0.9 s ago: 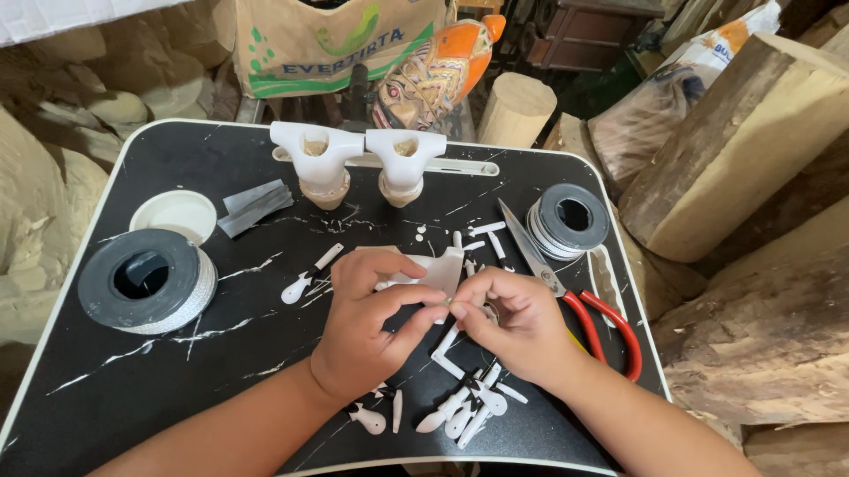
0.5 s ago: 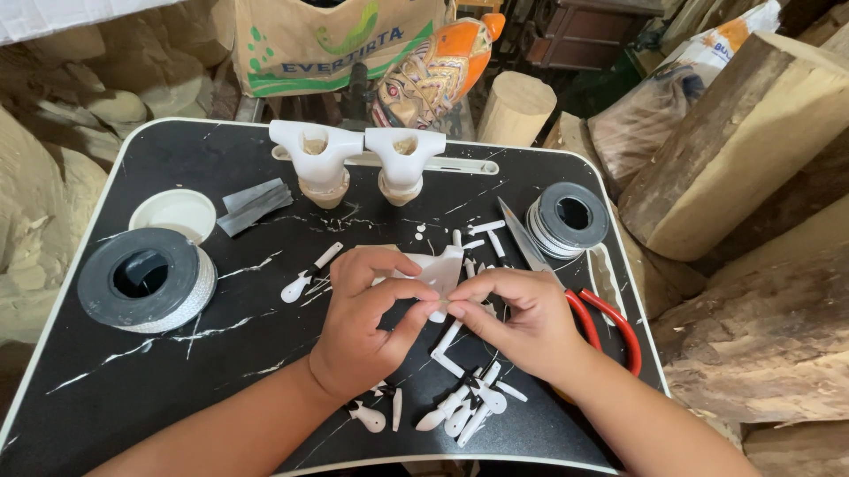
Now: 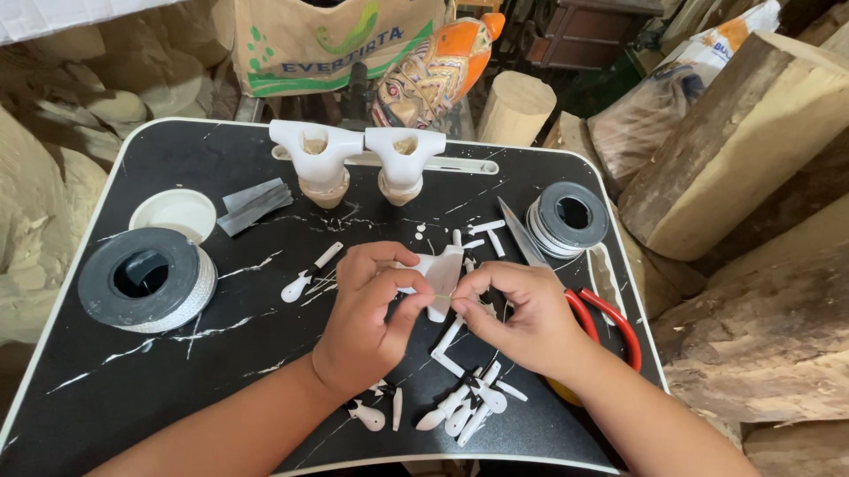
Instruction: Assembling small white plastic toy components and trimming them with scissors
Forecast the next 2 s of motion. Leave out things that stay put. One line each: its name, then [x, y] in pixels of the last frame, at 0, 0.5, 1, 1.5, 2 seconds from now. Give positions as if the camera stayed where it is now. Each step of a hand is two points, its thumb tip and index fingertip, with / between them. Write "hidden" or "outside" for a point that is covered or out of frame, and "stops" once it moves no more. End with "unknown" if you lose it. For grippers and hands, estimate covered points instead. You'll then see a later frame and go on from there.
thin pale string: [443, 298] [447, 306] [444, 304] [444, 308] [442, 318]
left hand: [422, 291]/[428, 294] [440, 302]/[438, 300] [435, 304]/[439, 292] [438, 309]/[443, 304] [435, 311]/[437, 314]
right hand: [453, 304]/[456, 308] [448, 309]/[449, 312] [452, 305]/[449, 316] [447, 314]/[440, 323] [456, 335]/[448, 341]

